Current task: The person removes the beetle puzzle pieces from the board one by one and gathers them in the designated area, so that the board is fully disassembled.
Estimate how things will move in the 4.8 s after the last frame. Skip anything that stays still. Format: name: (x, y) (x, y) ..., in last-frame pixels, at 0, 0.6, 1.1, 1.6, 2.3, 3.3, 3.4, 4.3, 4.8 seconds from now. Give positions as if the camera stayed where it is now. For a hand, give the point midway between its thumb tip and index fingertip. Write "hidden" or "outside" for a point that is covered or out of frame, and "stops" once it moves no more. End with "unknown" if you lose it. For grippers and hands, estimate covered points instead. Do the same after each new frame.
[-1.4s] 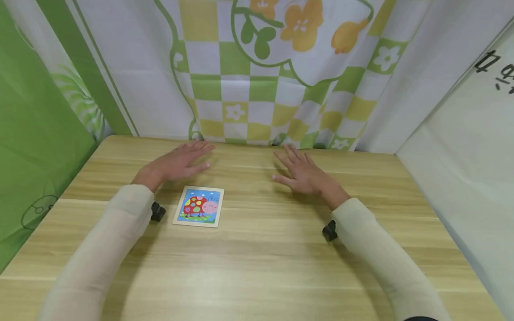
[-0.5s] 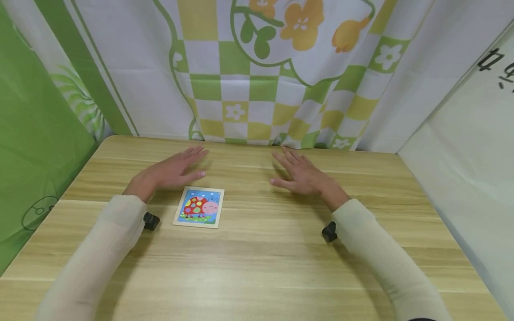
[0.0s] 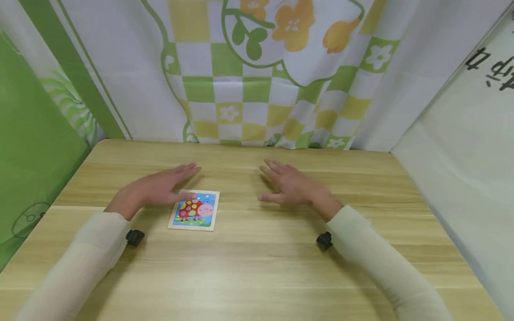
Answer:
wooden ladybug puzzle board: (194, 210) (194, 210) (194, 210) (196, 210) (199, 209) (218, 199) (222, 197) (242, 184) (242, 184)
blue corner puzzle piece with pink tab: (210, 199) (210, 199) (210, 199) (210, 199) (212, 198) (231, 189) (234, 188) (252, 176) (252, 176)
blue and red edge puzzle piece: (199, 198) (199, 198) (199, 198) (198, 198) (201, 197) (220, 189) (224, 187) (242, 175) (245, 174)
sky-blue corner puzzle piece: (186, 197) (186, 197) (186, 197) (187, 197) (190, 197) (210, 189) (214, 187) (233, 174) (232, 174)
left hand: (202, 181) (191, 202) (188, 205) (189, 206) (192, 206) (211, 195) (215, 193) (234, 180) (234, 179)
right hand: (263, 181) (239, 202) (224, 206) (221, 207) (223, 208) (241, 199) (244, 197) unknown

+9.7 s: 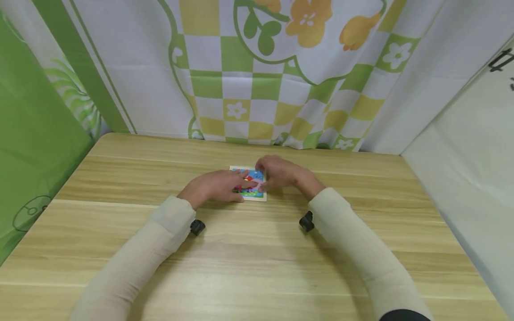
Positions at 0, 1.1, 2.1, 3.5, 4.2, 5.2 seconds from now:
blue corner puzzle piece with pink tab: (259, 176) (259, 175) (259, 174) (316, 179) (340, 178) (348, 180)
right hand: (261, 179) (261, 179) (265, 168) (320, 171) (343, 172) (349, 175)

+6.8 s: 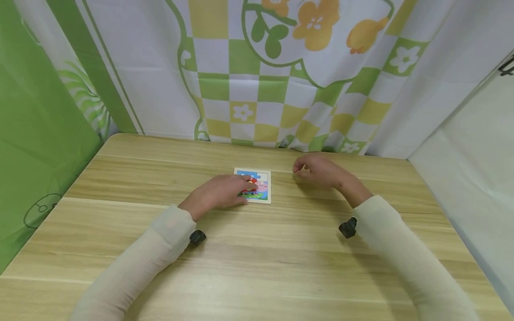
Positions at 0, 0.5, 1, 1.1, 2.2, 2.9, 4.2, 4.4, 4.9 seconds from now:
right hand: (299, 172) (272, 177) (266, 179) (266, 179) (264, 175) (265, 175) (260, 171) stops

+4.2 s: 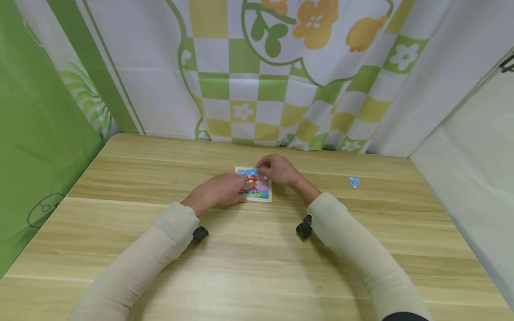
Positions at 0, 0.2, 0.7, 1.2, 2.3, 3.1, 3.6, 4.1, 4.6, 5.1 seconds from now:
blue and red edge puzzle piece: (251, 173) (251, 172) (254, 173) (264, 169) (316, 173) (326, 177) stops
right hand: (261, 170) (259, 170) (261, 169) (274, 165) (324, 168) (332, 172) (332, 175) (332, 174) (308, 167) (277, 173)

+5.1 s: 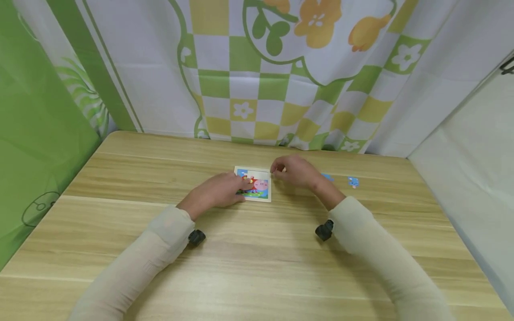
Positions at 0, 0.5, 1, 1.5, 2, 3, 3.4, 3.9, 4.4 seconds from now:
sky-blue corner puzzle piece: (242, 172) (242, 172) (242, 172) (242, 172) (242, 172) (242, 172) (242, 171) (244, 170) (256, 169)
right hand: (276, 173) (259, 175) (255, 175) (255, 176) (257, 176) (250, 167) (247, 166) (250, 165) (262, 164)

